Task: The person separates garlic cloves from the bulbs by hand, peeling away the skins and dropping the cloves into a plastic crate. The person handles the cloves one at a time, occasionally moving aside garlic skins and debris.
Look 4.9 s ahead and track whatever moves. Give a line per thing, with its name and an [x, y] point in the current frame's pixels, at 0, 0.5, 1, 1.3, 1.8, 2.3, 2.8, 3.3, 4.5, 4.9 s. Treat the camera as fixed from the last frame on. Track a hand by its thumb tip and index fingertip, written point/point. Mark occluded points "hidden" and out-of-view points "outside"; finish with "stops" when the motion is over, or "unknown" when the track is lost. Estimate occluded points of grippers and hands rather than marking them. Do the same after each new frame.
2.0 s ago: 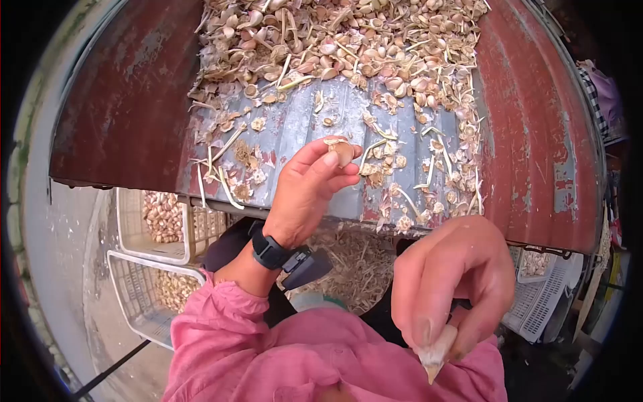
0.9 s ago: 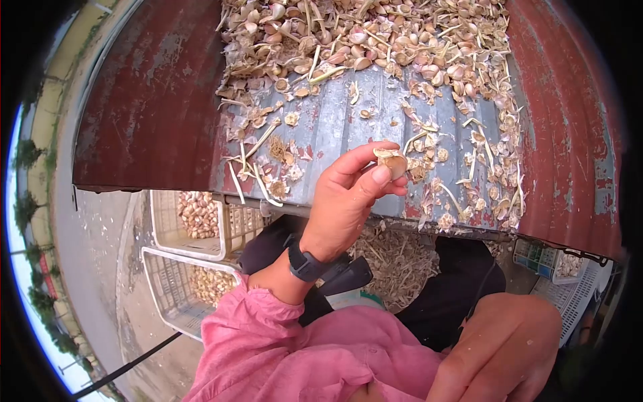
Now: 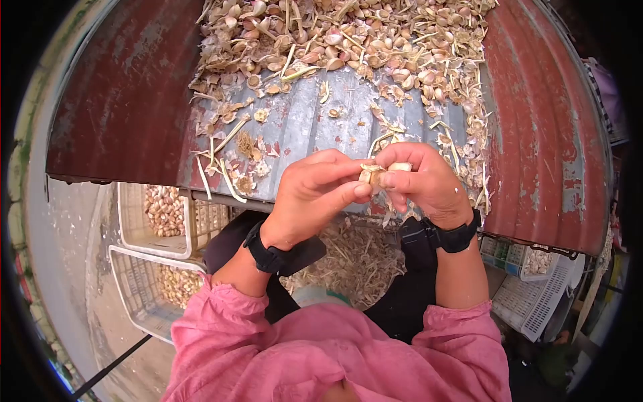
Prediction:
tan garlic clove: [371, 176] [389, 152] [361, 165] [351, 158] [328, 165] [342, 180] hidden hidden [342, 180] hidden
pale pointed garlic clove: [400, 168] [414, 151] [389, 166] [430, 136] [400, 73] [364, 148] hidden hidden [352, 164] hidden
brownish garlic clove: hidden hidden hidden hidden hidden hidden [370, 86] [361, 141] hidden hidden
left hand: [361, 187]/[368, 166] [351, 150]/[369, 148] [351, 155]/[368, 151] [337, 146]/[360, 143] [328, 138]/[338, 130] [343, 144]/[359, 142] [333, 123]/[344, 121] [353, 145]/[364, 140] [339, 138]/[356, 139] [348, 136]/[355, 127]
right hand: [384, 174]/[376, 175] [405, 155]/[392, 143] [360, 159]/[372, 156] [404, 134]/[414, 104] [410, 79]/[413, 78] [382, 134]/[376, 123] [374, 87]/[368, 85] [379, 154]/[372, 134] [384, 119]/[383, 104] [413, 99]/[406, 93]

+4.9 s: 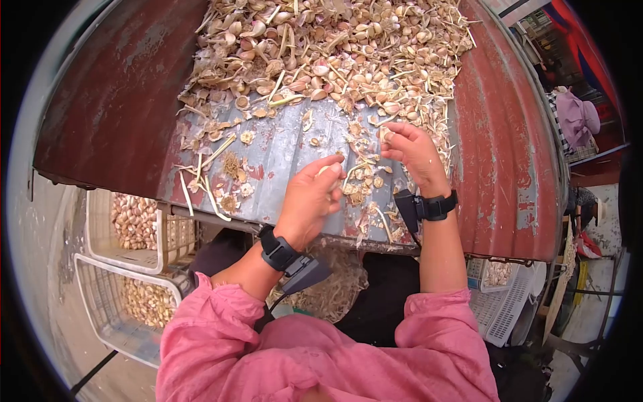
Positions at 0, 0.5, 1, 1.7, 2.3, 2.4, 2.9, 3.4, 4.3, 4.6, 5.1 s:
cream garlic clove: [385, 135] [351, 175] [386, 182] [342, 199] hidden hidden hidden hidden hidden hidden hidden
slim pale garlic clove: hidden hidden hidden hidden hidden hidden hidden hidden [397, 143] [388, 155] [363, 185]
left hand: [335, 166]/[340, 158] [351, 182]/[348, 166] [347, 177]/[355, 173] [364, 201]/[370, 188] outside outside [286, 276]/[288, 262] [82, 233]/[104, 221] [332, 163]/[341, 161] [357, 177]/[359, 179] [371, 192]/[371, 181]
right hand: [390, 135]/[384, 129] [361, 179]/[354, 166] [396, 174]/[374, 169] [392, 152]/[381, 162] [398, 148]/[386, 153] unknown

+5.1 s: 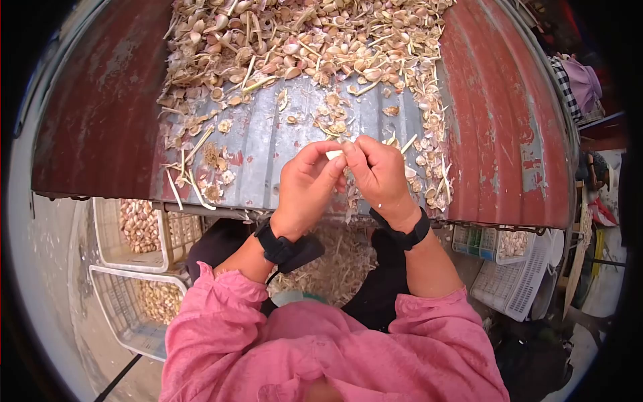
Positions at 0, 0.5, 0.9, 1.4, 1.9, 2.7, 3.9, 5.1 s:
slim pale garlic clove: [335, 155] [317, 144] [310, 139] hidden hidden hidden hidden hidden
yellowish garlic clove: hidden hidden hidden hidden [360, 140] hidden [317, 175] hidden
small pale garlic clove: hidden hidden hidden hidden hidden [360, 130] [315, 162] hidden
left hand: [344, 162]/[344, 150] [324, 151]/[325, 135] [318, 140]/[321, 132] [268, 154]/[278, 147] [128, 308]/[123, 305] [316, 148]/[329, 150] [306, 141]/[328, 140] [344, 150]/[348, 144]
right hand: [343, 149]/[351, 164] [395, 121]/[392, 116] [377, 101]/[377, 78] [372, 133]/[367, 121] [369, 135]/[356, 130] [368, 131]/[366, 124] [355, 98]/[352, 96] [353, 151]/[345, 139]

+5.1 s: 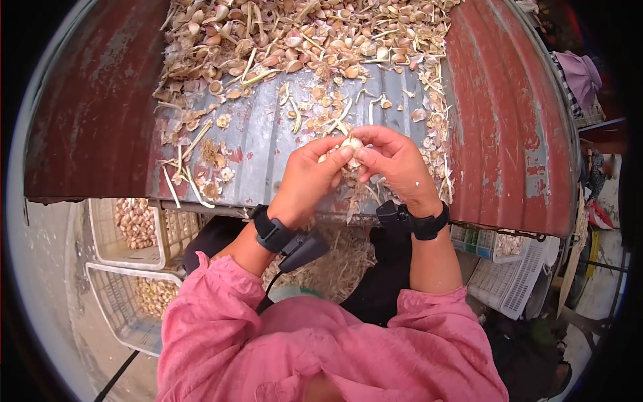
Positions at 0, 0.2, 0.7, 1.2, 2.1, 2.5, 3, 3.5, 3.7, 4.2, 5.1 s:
plump white garlic clove: [352, 147] [341, 138] [350, 131] [371, 120] [342, 154] [355, 174] [313, 147] [314, 148] [314, 148] [315, 149] [311, 164]
papery garlic clove: hidden hidden hidden hidden hidden hidden hidden [332, 117] [337, 129] [377, 116] [320, 127]
left hand: [349, 150]/[353, 143] [334, 138]/[336, 131] [315, 126]/[320, 127] [301, 123]/[314, 108] [334, 133]/[348, 144] [361, 169]/[373, 176] [312, 120]/[318, 128] [324, 128]/[326, 122] [332, 131]/[334, 132] [310, 124]/[318, 119] [309, 127]/[321, 120]
right hand: [359, 152]/[350, 138] [352, 139]/[349, 132] [360, 123]/[358, 118] [386, 114]/[381, 113] [353, 137]/[353, 116] [364, 158]/[359, 149] [381, 82]/[379, 76] [336, 124]/[335, 105] [344, 134]/[340, 115] [379, 120]/[371, 106] [324, 129]/[314, 117]

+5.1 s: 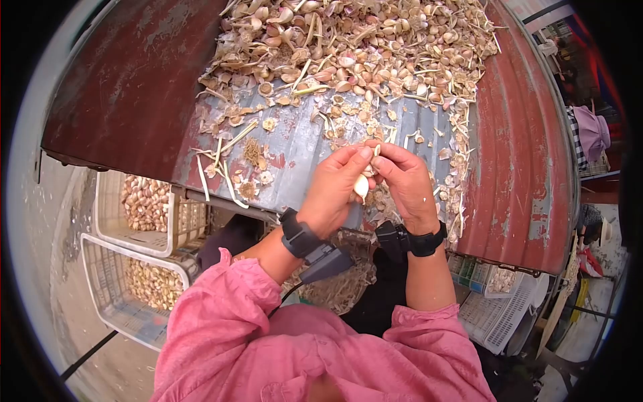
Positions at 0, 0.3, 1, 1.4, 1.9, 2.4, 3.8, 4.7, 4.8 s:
plump white garlic clove: [361, 186] [355, 181] [344, 170] [350, 177] [360, 184] [361, 189] [364, 190] [364, 203] [375, 243]
papery garlic clove: [375, 154] [382, 165] hidden hidden hidden hidden [373, 170] [378, 187] [396, 231]
pinkish garlic clove: hidden hidden [375, 92] [391, 138] [501, 333] hidden [385, 140] [391, 167] [415, 211]
left hand: [366, 152]/[375, 147] [387, 171]/[387, 155] [343, 135]/[349, 140] [353, 146]/[360, 144] [365, 152]/[375, 154] [367, 158]/[377, 161] [369, 149]/[381, 147] [381, 157]/[390, 163] [399, 203]/[413, 197]
right hand: [378, 157]/[369, 143] [399, 157]/[392, 173] [373, 97]/[376, 94] [402, 133]/[385, 127] [522, 320]/[499, 328] [512, 376]/[508, 384] [392, 142]/[395, 129] [421, 142]/[423, 132] [432, 137]/[434, 129]

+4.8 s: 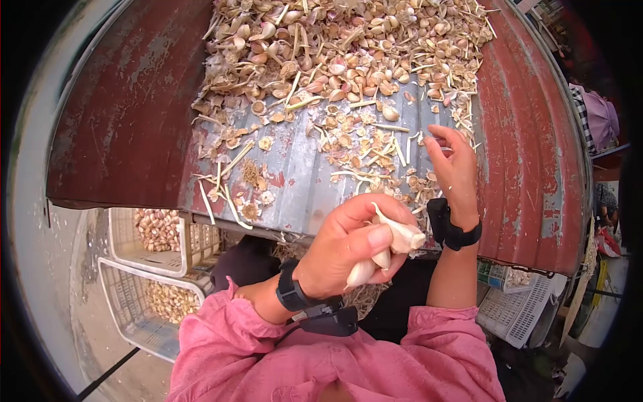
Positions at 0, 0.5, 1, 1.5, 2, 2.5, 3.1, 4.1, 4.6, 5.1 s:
plump white garlic clove: [361, 272] [235, 329] [154, 349] hidden hidden hidden hidden hidden hidden hidden
papery garlic clove: [382, 258] [237, 313] [144, 330] hidden hidden hidden hidden hidden hidden hidden
pinkish garlic clove: [402, 236] [237, 291] [132, 308] hidden hidden hidden hidden hidden hidden hidden
white papery garlic clove: [390, 113] [382, 144] [400, 152] [350, 226] [430, 234] [390, 224] [331, 209] [317, 171] [330, 175] [308, 172]
large tan garlic clove: hidden hidden hidden hidden hidden hidden hidden [381, 131] [374, 162] [346, 262]
left hand: [383, 230]/[401, 219] outside [117, 319]/[123, 295] [241, 219]/[272, 202] [416, 234]/[423, 200] outside [354, 202]/[371, 177] [316, 155]/[327, 152] [327, 160]/[339, 156] [303, 143]/[328, 140]
right hand: [431, 140]/[433, 130] [388, 148]/[391, 135] [404, 154]/[404, 142] [364, 219]/[355, 200] [434, 179]/[430, 148] [383, 107]/[379, 104] [372, 124]/[371, 118] [385, 131]/[377, 124] outside [352, 290]/[336, 261]

